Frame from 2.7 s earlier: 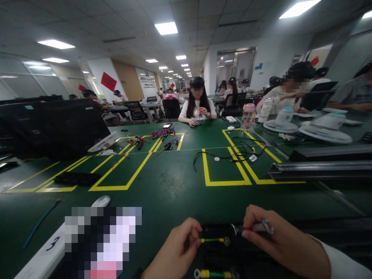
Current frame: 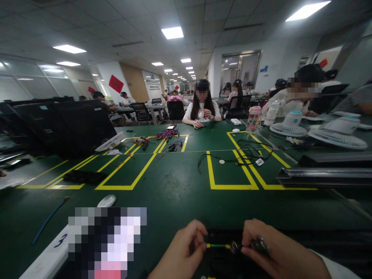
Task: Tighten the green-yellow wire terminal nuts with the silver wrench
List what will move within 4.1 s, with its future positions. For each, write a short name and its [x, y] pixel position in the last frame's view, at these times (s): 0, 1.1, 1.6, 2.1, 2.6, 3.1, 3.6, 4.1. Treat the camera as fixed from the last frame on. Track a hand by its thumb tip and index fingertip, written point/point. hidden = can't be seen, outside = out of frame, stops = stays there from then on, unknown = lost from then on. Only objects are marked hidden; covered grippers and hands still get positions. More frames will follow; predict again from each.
silver wrench: [253, 246] [261, 246] [256, 247] [253, 242] [253, 237] [262, 240] [254, 245] [255, 238]
right hand: [247, 247]/[247, 253] [252, 246]/[254, 250] [248, 245]/[249, 253] [250, 247]/[248, 251] [246, 247]/[248, 255] [252, 241]/[256, 245] [247, 248]/[248, 252] [249, 247]/[247, 250]

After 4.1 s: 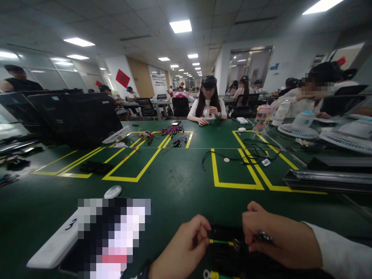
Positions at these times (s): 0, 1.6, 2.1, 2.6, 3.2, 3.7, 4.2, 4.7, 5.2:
silver wrench: [260, 237] [266, 247] [262, 244] [260, 245] [260, 239] [267, 242] [262, 247] [259, 243] [258, 236]
left hand: [205, 241]/[212, 236] [207, 240]/[211, 233] [208, 239]/[212, 233] [208, 239]/[212, 233] [208, 238]/[209, 225] stops
right hand: [253, 245]/[252, 248] [262, 249]/[261, 254] [258, 249]/[255, 252] [257, 248]/[254, 252] [252, 246]/[255, 252] [258, 242]/[260, 245] [253, 247]/[254, 252] [257, 249]/[252, 248] [254, 245]/[255, 253]

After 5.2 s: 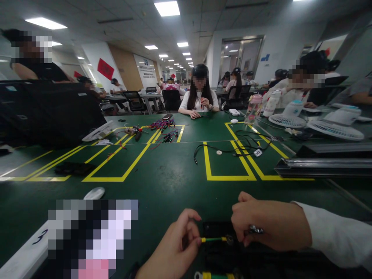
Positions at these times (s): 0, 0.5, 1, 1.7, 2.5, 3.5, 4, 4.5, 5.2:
silver wrench: [252, 230] [261, 240] [258, 243] [257, 238] hidden [244, 247] [245, 247] [247, 240] [255, 220]
short green-yellow wire with ring terminals: [213, 239] [214, 238] [214, 239] [213, 238] [214, 236] [185, 210] hidden hidden hidden
left hand: [198, 242]/[202, 223] [200, 239]/[202, 222] [200, 239]/[202, 222] [199, 242]/[202, 223] [200, 235]/[203, 222] [179, 218]/[174, 214] unknown
right hand: [247, 240]/[249, 250] [250, 240]/[252, 245] [252, 247]/[250, 251] [251, 243]/[250, 254] unknown

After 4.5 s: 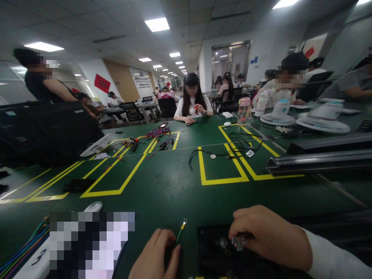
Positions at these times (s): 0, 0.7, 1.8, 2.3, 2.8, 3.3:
silver wrench: [238, 242] [244, 221] [245, 215] [246, 216] [244, 237] [242, 244]
right hand: [244, 239]/[237, 247] [235, 224]/[234, 228] [234, 220]/[233, 224] [234, 221]/[232, 224] [246, 246]/[239, 242] [248, 236]/[239, 241]

